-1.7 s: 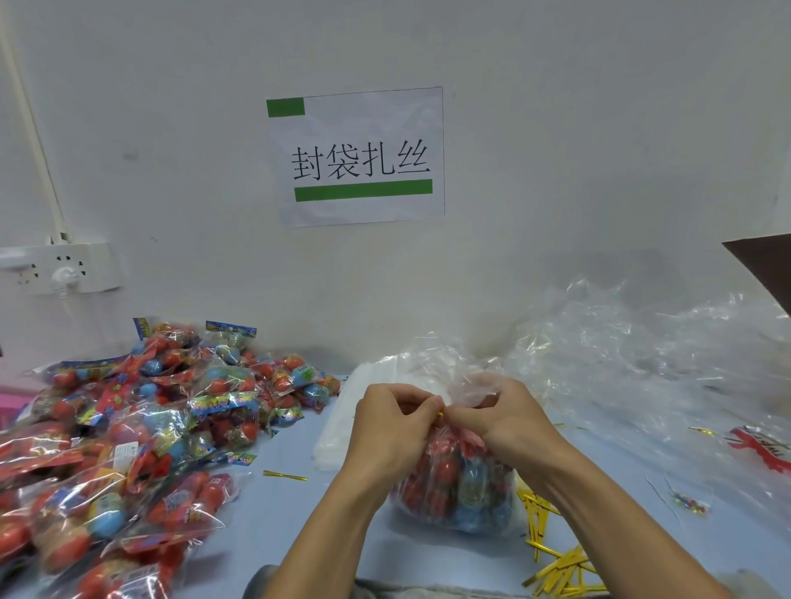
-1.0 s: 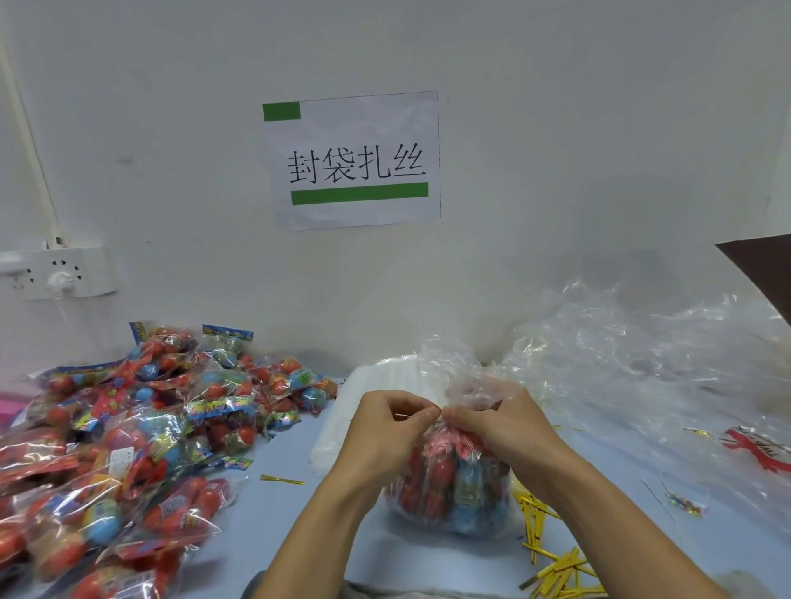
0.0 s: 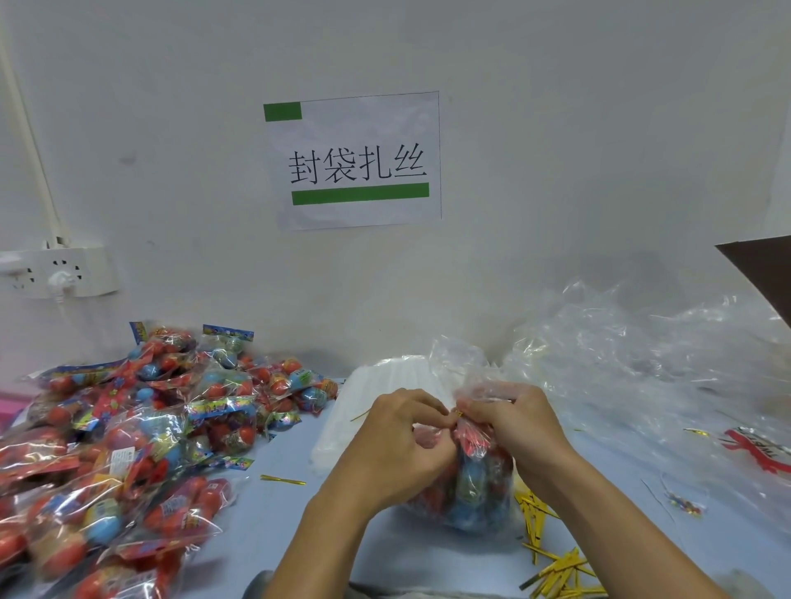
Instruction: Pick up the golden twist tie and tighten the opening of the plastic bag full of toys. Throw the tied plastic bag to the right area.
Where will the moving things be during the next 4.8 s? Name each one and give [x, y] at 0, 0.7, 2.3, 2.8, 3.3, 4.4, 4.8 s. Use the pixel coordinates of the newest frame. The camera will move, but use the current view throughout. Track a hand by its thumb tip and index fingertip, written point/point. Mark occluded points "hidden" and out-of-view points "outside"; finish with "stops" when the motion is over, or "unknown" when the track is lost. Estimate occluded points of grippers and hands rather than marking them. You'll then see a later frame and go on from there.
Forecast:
clear plastic bag full of toys: [462, 475] [436, 401] hidden hidden hidden hidden hidden
golden twist tie: [454, 420] [477, 371] hidden hidden hidden hidden hidden
transparent plastic bag: hidden hidden outside outside [704, 369] [466, 381] [472, 378]
left hand: [454, 428]/[463, 424] [448, 384]/[427, 374] [582, 435]/[609, 429] outside [537, 336]/[549, 338] [493, 390]/[460, 371] [419, 366]/[430, 362]
right hand: [455, 404]/[451, 402] [474, 364]/[473, 367] [538, 427]/[516, 416] unknown

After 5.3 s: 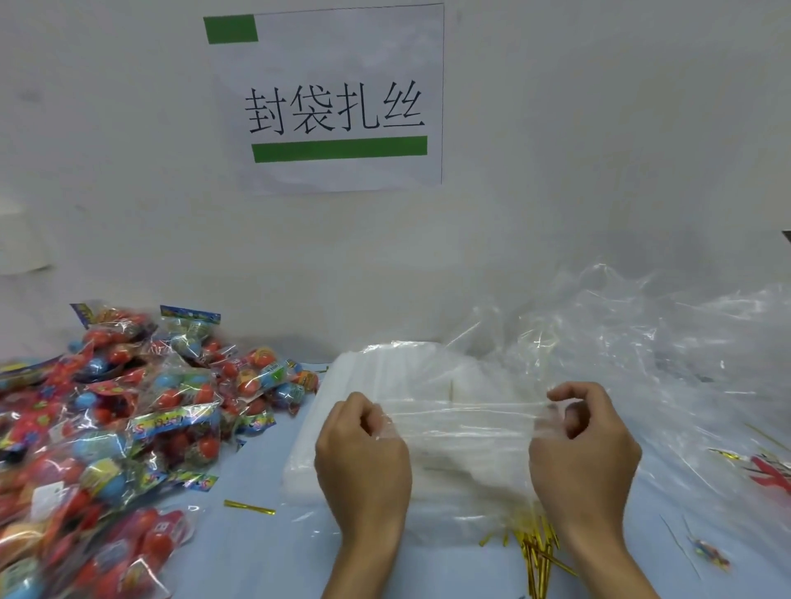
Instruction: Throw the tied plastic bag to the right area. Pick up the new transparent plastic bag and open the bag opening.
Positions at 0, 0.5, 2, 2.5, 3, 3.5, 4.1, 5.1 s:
transparent plastic bag: [467, 414] [433, 388] [437, 403] [507, 434] stops
bunch of wrapped toy egg packets: [176, 406] [176, 406] [196, 398] [267, 305] [374, 405] [428, 424] [415, 427] [419, 447]
left hand: [370, 417]/[374, 432] [401, 390]/[405, 404] [275, 409]/[247, 358] [261, 287]/[270, 308] [364, 375]/[381, 369] [417, 459]/[395, 397] [396, 392]/[408, 366] [417, 392]/[391, 388]
right hand: [550, 417]/[544, 399] [450, 428]/[502, 351] [461, 424]/[461, 427] [579, 411]/[580, 357] [451, 415]/[436, 376] [487, 381]/[499, 384] [443, 420]/[435, 415] [446, 411]/[429, 410]

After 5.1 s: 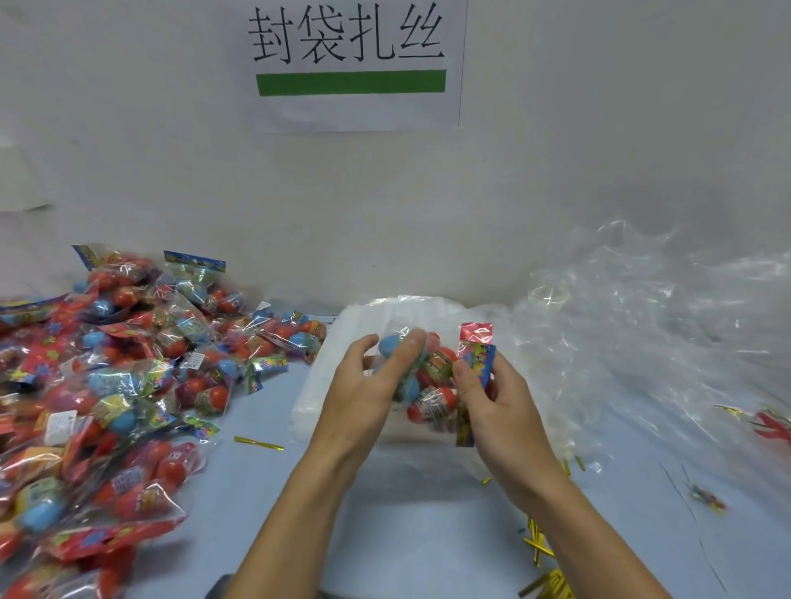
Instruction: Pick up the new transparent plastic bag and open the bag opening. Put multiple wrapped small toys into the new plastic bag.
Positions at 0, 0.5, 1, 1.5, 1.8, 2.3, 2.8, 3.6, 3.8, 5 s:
transparent plastic bag: [519, 389] [519, 389] [519, 389] [519, 389] [519, 389] [519, 389] [519, 389] [535, 380] [502, 369] [420, 389]
bunch of wrapped toy egg packets: [435, 377] [428, 376] [429, 387] [440, 384] [429, 382] [434, 393] [444, 369] [671, 321] [641, 324] [535, 346]
left hand: [430, 332]/[400, 334] [432, 334]/[403, 335] [417, 320]/[413, 345] [430, 335]/[427, 363] [405, 332]/[408, 363] [409, 343]/[425, 363] [354, 331]/[402, 343] [532, 391]/[525, 327] [459, 349]/[444, 299] [389, 359]/[378, 323]
right hand: [456, 356]/[439, 354] [442, 355]/[433, 372] [437, 361]/[430, 364] [444, 353]/[440, 370] [419, 363]/[427, 371] [427, 371]/[431, 370] [432, 344]/[450, 349] [700, 297]/[662, 295] [668, 298]/[634, 300] [537, 318]/[527, 333]

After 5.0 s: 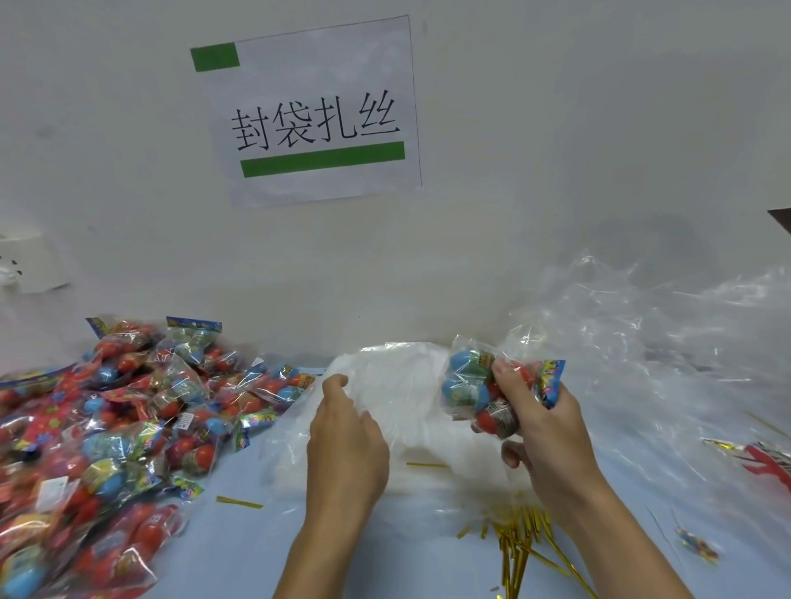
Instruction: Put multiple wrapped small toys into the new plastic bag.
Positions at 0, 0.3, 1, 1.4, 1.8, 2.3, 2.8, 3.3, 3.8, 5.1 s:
transparent plastic bag: [389, 438] [427, 418] [463, 358] [458, 370] [476, 367] [428, 370] [455, 352] [459, 356] [448, 351] [497, 386]
bunch of wrapped toy egg packets: [494, 389] [482, 412] [530, 384] [514, 384] [527, 379] [451, 394] [485, 385] [492, 382] [473, 381] [500, 386]
left hand: [359, 410]/[348, 375] [381, 385]/[400, 375] [471, 410]/[479, 391] [453, 418]/[460, 421] [436, 380]/[430, 433] [438, 363]/[443, 340] [460, 377]/[475, 379] [457, 385]/[470, 385] [458, 357]/[449, 371] [405, 368]/[392, 372]
right hand: [492, 362]/[489, 376] [489, 390]/[465, 387] [526, 366]/[535, 365] [514, 364]/[518, 364] [522, 360]/[540, 355] [418, 407]/[433, 360] [451, 384]/[479, 370] [458, 386]/[476, 411] [442, 391]/[447, 397] [487, 369]/[492, 377]

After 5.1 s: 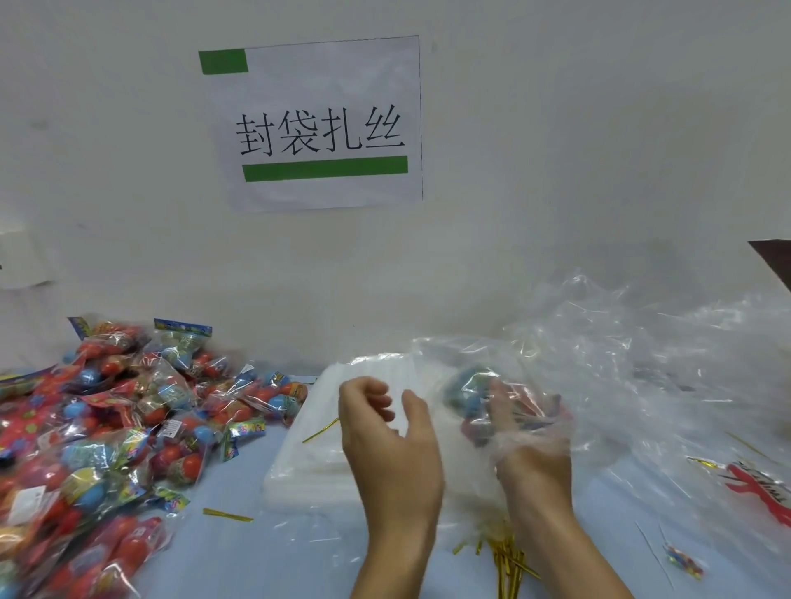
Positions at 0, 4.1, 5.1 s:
transparent plastic bag: [494, 401] hidden [427, 451]
bunch of wrapped toy egg packets: [498, 401] hidden [421, 428]

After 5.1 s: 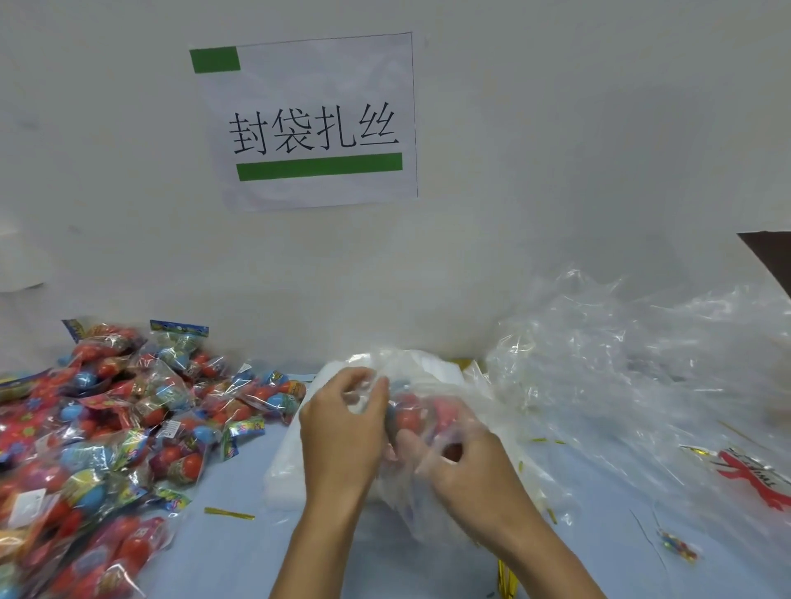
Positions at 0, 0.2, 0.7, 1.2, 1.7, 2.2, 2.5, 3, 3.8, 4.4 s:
transparent plastic bag: [426, 445] [410, 438] [424, 444] [374, 452] [391, 445] [426, 464] [444, 473] [429, 480] stops
bunch of wrapped toy egg packets: [420, 422] [415, 431] [414, 452] [378, 464] [394, 443] [416, 476] [438, 479] [433, 489] [433, 503] [433, 503]
left hand: [382, 375]/[379, 368] [327, 365]/[337, 373] [370, 364]/[379, 370] [280, 390]/[293, 389] [288, 387]/[301, 393] [333, 367]/[325, 347] [465, 481]/[437, 398] [394, 419]/[402, 417] [309, 376]/[318, 366] [259, 391]/[291, 369]
right hand: [399, 436]/[404, 418] [402, 434]/[400, 437] [454, 432]/[458, 468] [461, 423]/[470, 400] [487, 404]/[484, 431] [492, 421]/[499, 425] [518, 416]/[508, 425] [551, 380]/[555, 370] [505, 393]/[473, 370] [511, 391]/[480, 371]

